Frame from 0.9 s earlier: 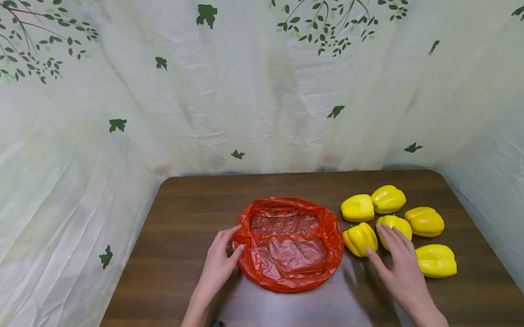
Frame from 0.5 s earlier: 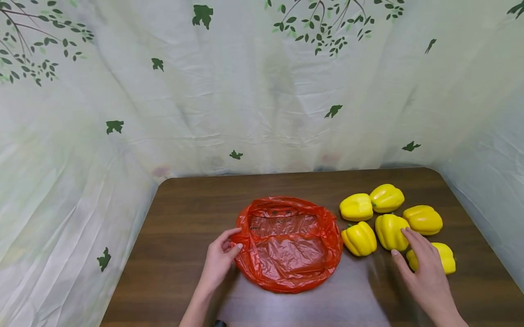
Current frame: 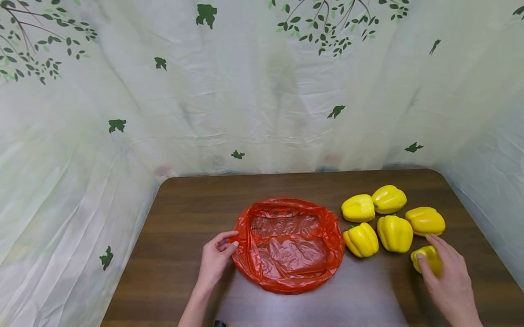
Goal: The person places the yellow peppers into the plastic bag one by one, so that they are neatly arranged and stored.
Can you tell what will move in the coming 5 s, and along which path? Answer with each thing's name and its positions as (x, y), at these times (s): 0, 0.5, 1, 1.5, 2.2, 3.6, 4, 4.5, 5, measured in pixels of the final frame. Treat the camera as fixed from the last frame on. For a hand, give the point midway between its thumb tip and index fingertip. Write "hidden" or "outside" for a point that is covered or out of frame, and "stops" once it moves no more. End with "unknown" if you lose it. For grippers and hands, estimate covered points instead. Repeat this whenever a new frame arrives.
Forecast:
yellow bell pepper: (429, 261) (432, 261) (434, 260) (434, 260) (435, 261) (410, 233) (382, 226) (355, 225) (326, 224)
right hand: (415, 244) (434, 246) (436, 250) (439, 250) (443, 258) (411, 229) (380, 220) (348, 220) (321, 216)

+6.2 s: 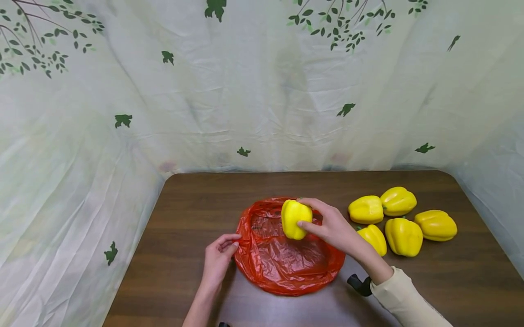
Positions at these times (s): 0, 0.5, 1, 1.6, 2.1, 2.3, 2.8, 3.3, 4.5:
yellow bell pepper: (296, 219) (286, 219) (272, 217) (267, 223) (263, 223) stops
right hand: (289, 213) (278, 213) (264, 212) (257, 217) (255, 216) (255, 216) (255, 216) (259, 215) (294, 236)

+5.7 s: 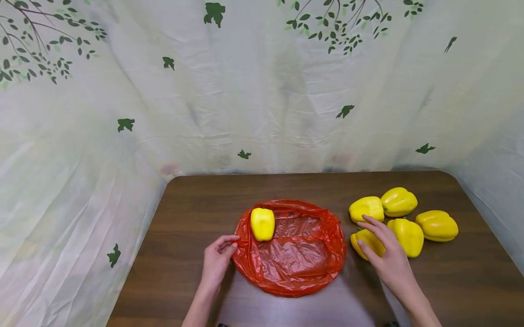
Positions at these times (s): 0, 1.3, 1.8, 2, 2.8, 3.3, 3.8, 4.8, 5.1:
yellow bell pepper: (367, 243) (367, 243) (364, 244) (363, 244) (365, 249) (364, 247) (364, 235) (331, 224) (318, 220)
right hand: (349, 233) (367, 229) (361, 230) (358, 230) (362, 239) (362, 236) (364, 226) (328, 216) (314, 212)

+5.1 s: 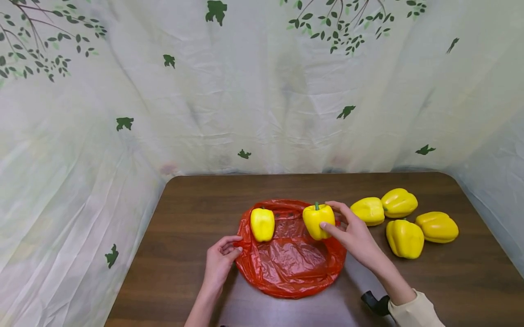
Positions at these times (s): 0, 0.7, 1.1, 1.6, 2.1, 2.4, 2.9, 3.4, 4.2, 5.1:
yellow bell pepper: (318, 221) (299, 219) (292, 217) (290, 217) (286, 220) stops
right hand: (315, 213) (293, 209) (286, 208) (286, 209) (281, 210) (280, 213) (282, 212) (290, 214) (325, 224) (374, 240)

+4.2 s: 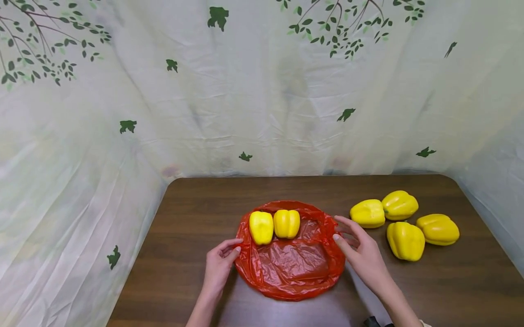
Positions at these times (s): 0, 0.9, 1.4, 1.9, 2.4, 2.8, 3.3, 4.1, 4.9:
yellow bell pepper: (405, 241) (405, 241) (405, 241) (403, 239) (400, 237) (397, 237) (394, 239) (381, 237) (353, 228)
right hand: (326, 226) (375, 242) (408, 243) (409, 237) (403, 231) (397, 231) (392, 235) (377, 232) (350, 223)

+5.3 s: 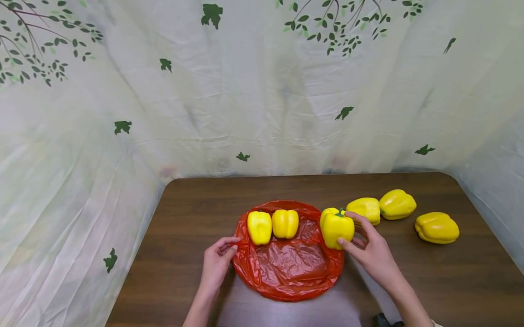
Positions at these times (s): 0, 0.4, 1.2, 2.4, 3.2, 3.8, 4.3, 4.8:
yellow bell pepper: (337, 228) (324, 231) (313, 229) stops
right hand: (333, 225) (319, 227) (308, 225) (307, 221) (305, 221) (314, 227) (341, 233) (376, 234)

